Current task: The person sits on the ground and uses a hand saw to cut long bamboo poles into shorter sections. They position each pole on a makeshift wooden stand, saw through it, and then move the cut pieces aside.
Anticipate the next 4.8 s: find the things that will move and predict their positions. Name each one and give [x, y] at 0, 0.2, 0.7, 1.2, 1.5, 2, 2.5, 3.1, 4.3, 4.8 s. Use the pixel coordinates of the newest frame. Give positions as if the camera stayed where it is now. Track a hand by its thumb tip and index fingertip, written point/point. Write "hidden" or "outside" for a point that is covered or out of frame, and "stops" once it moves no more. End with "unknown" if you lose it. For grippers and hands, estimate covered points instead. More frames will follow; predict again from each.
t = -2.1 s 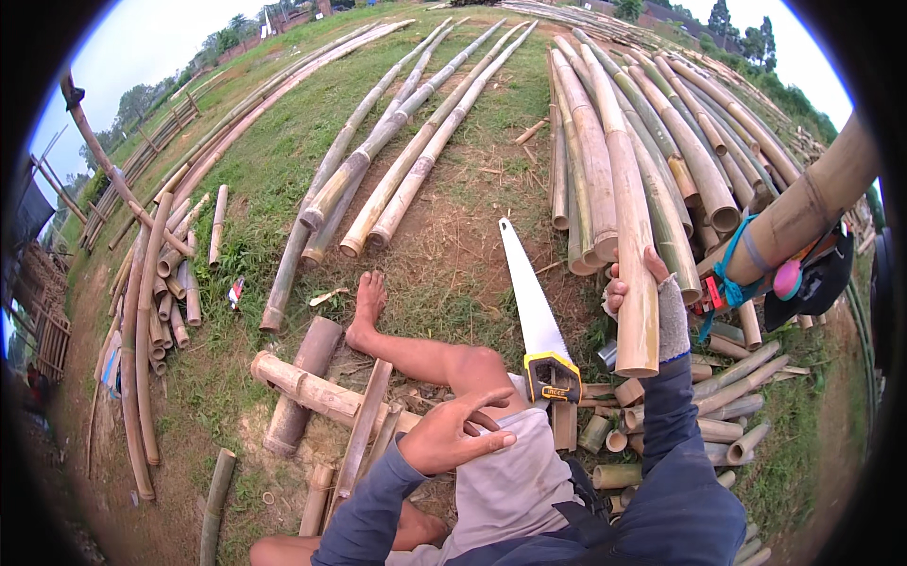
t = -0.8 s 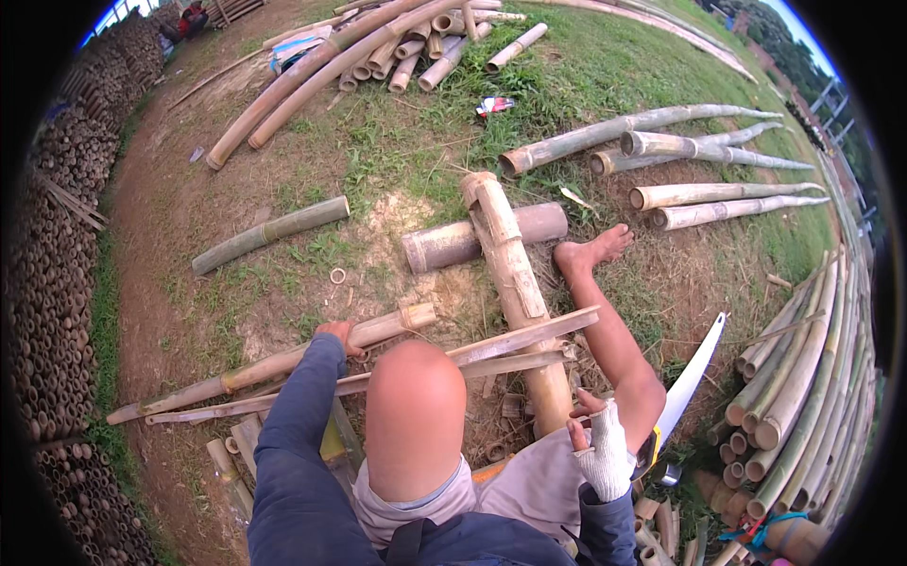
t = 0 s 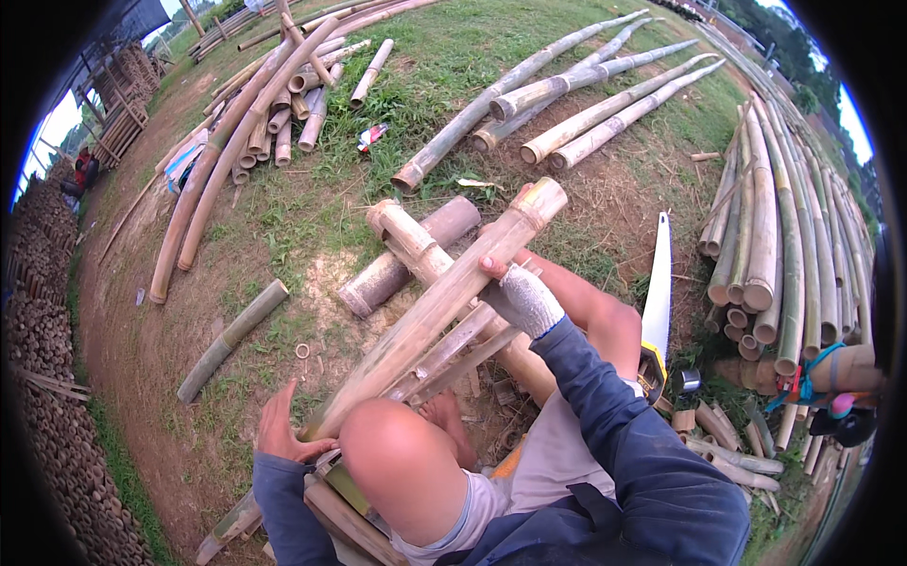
bamboo pole with green patch: [380, 365] [398, 372] [293, 273] hidden [127, 483] [284, 402] [274, 411] [281, 407] [297, 396] [320, 363]
long split bamboo strip: [425, 369] [425, 369] [425, 369] [425, 369] [425, 369] [425, 369] [425, 369] [330, 464] [307, 367] [335, 358]
left hand: [338, 447]/[291, 383] [318, 493]/[280, 450] [248, 396]/[207, 378] unknown
right hand: [487, 256]/[474, 248] [557, 190]/[537, 193] [516, 246]/[500, 235] [486, 327]/[473, 314] [474, 326]/[461, 310] [458, 203]/[434, 213] [408, 259]/[404, 273] [463, 363]/[432, 353] [407, 313]/[370, 304] [398, 307]/[381, 285]

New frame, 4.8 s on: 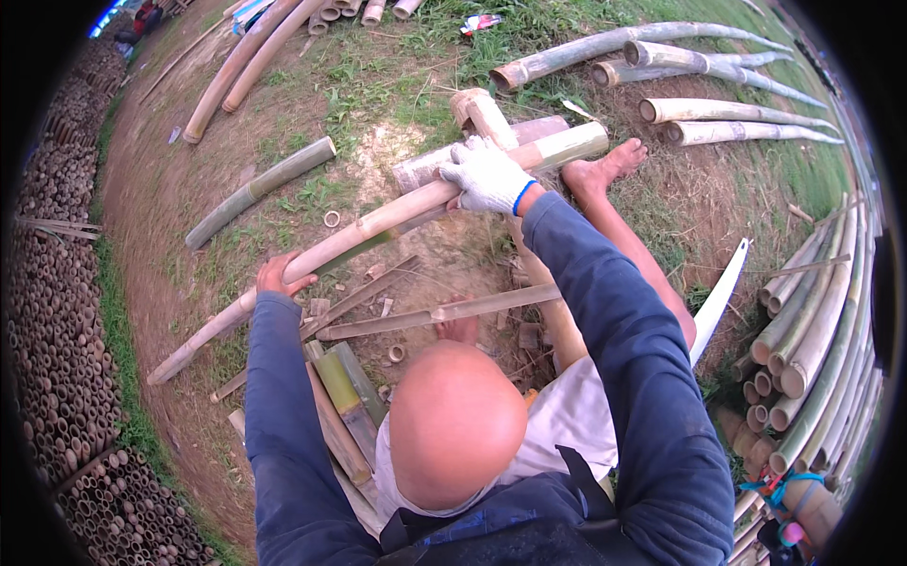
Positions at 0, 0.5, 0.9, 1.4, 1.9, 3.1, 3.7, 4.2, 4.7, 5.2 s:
bamboo pole with green patch: [347, 238] [339, 241] [353, 229] [351, 231] [350, 230] [357, 226] [341, 238] [315, 250] [306, 257] [306, 259]
hand saw with yellow and black handle: [713, 308] [713, 308] [709, 327] [760, 327] [619, 199] [594, 201] [565, 215] [502, 219] [478, 226] [475, 224]
long split bamboo strip: [368, 245] [353, 251] [339, 258] [345, 255] [342, 256] [353, 252] [334, 269] [307, 282] [297, 290] [294, 293]
left hand: [312, 281]/[295, 253] [433, 217]/[411, 178] [488, 206]/[461, 158] [485, 206]/[456, 159] [483, 204]/[454, 159] [484, 204]/[457, 160] [457, 218]/[435, 172] [444, 221]/[413, 182] [449, 211]/[418, 179] [452, 210]/[420, 181]
right hand: [456, 206]/[446, 176] [695, 297]/[717, 284] [647, 388]/[652, 387] [708, 381]/[726, 374] [592, 262]/[608, 243] [581, 282]/[592, 259] [546, 274]/[555, 242] [512, 273]/[527, 241] [520, 258]/[531, 227] [518, 258]/[527, 226]

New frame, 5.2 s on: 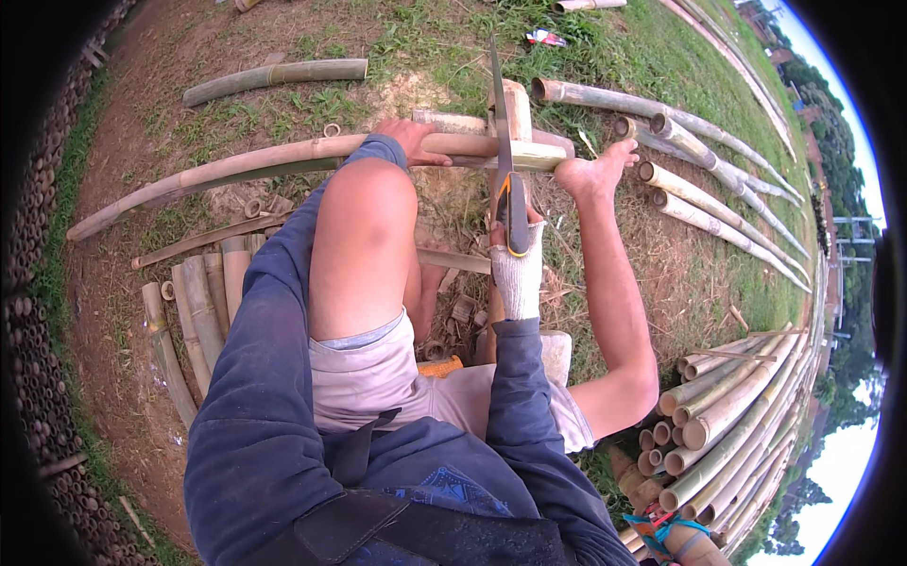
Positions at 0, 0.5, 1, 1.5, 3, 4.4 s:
bamboo pole with green patch: [295, 153] [297, 152] [298, 158] [315, 158] [301, 158] [311, 159]
hand saw with yellow and black handle: [506, 163] [506, 163] [507, 163] [513, 271] [511, 162] [506, 252]
long split bamboo strip: [281, 170] [284, 169] [268, 212] stops
left hand: [452, 166]/[433, 132] [448, 166]/[431, 132] [439, 181]/[437, 131] [442, 173]/[438, 143] stops
right hand: [497, 226]/[516, 204] [497, 226]/[516, 206] [500, 223]/[522, 197] [513, 374]/[537, 342] [504, 235]/[524, 207] [499, 344]/[523, 316]

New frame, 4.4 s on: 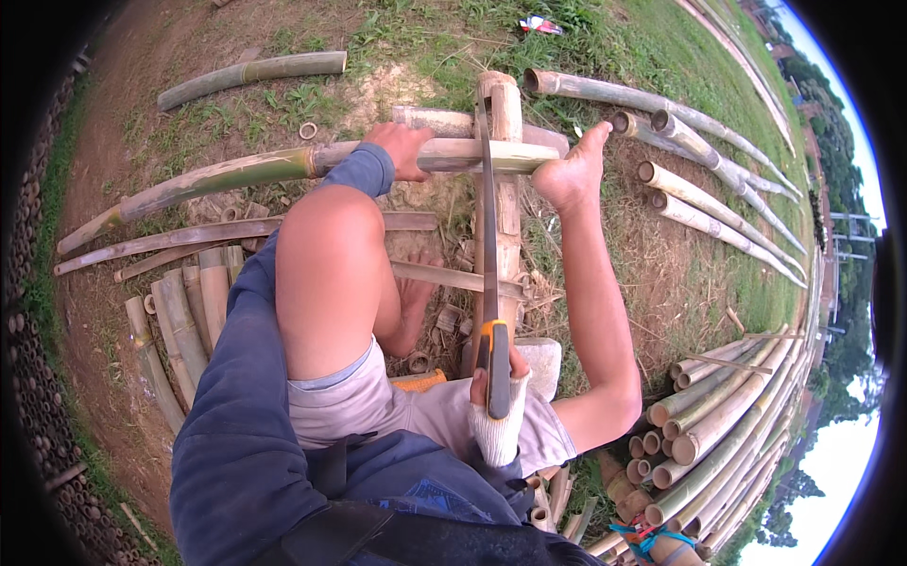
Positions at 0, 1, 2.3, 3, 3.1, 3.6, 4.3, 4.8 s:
hand saw with yellow and black handle: [490, 269] [492, 144] [489, 194] [490, 276] [491, 295] [490, 269] [491, 291] [490, 270]
right hand: [481, 367]/[507, 339] [484, 225]/[507, 194] [485, 283]/[506, 254] [484, 368]/[508, 339] [487, 397]/[511, 368] [483, 362]/[507, 331] [489, 383]/[509, 352] [487, 354]/[507, 323]

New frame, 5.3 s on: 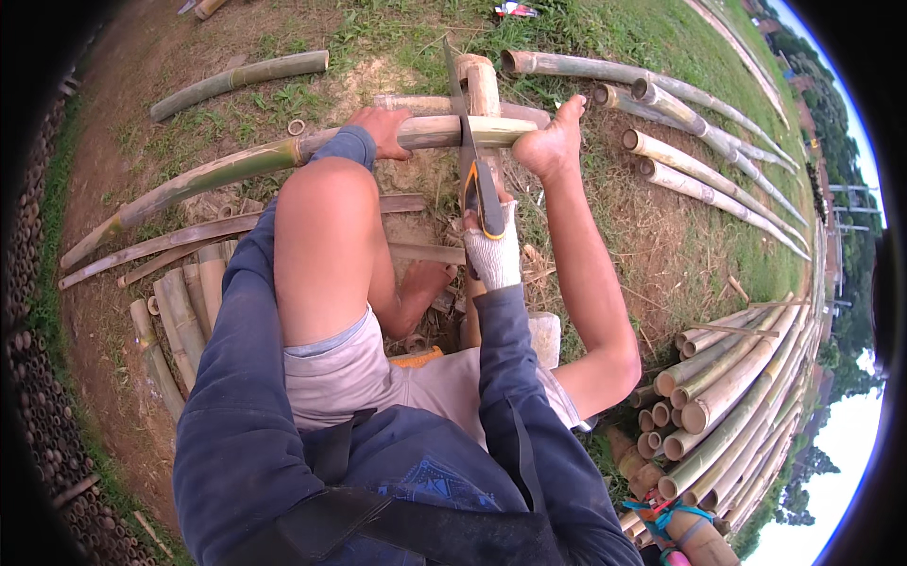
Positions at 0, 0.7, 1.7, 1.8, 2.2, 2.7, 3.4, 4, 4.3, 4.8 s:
bamboo pole with green patch: [276, 156] [284, 164] [311, 114] [311, 115] [306, 103] [304, 101] [300, 103] [278, 130] [259, 140] [232, 149]
hand saw with yellow and black handle: [471, 153] [485, 219] [555, 170] [551, 175] [548, 156] [534, 85] [550, 96] [572, 165] [536, 172] [484, 147]
left hand: [405, 153]/[406, 116] [441, 162]/[441, 128] [484, 113]/[468, 71] [483, 115]/[467, 71] [482, 94]/[462, 60] [482, 97]/[458, 65] [482, 97]/[460, 62] [487, 120]/[470, 81] [483, 125]/[478, 80] [222, 138]/[214, 166]
right hand: [470, 234]/[489, 203] [476, 306]/[496, 274] [524, 257]/[540, 224] [523, 261]/[537, 228] [518, 239]/[533, 205] [506, 158]/[520, 126] [518, 168]/[535, 145] [547, 241]/[545, 239] [531, 253]/[527, 239] [529, 194]/[595, 194]

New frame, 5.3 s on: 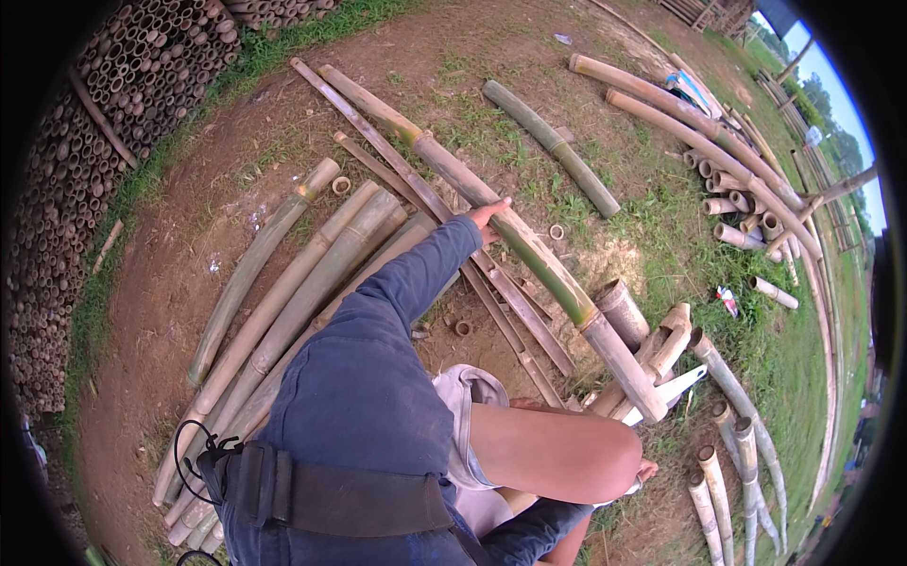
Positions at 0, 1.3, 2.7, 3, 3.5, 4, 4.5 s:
bamboo pole with green patch: [499, 219] [312, 337] [308, 283] [301, 303] [363, 258] hidden hidden
short bamboo offcut: [683, 331] [683, 331] [683, 331] [683, 331] [683, 331] [683, 331] [671, 304]
left hand: [508, 198]/[506, 205] [223, 371]/[243, 384] [302, 303]/[278, 282] [289, 337]/[266, 313] [354, 287]/[352, 258] [680, 354]/[685, 352] [656, 321]/[662, 317]
right hand: [633, 442]/[659, 469] [477, 240]/[471, 220] [580, 356]/[575, 348] [569, 362]/[564, 352] [613, 421]/[622, 417] [595, 416]/[617, 418] [596, 410]/[612, 412]

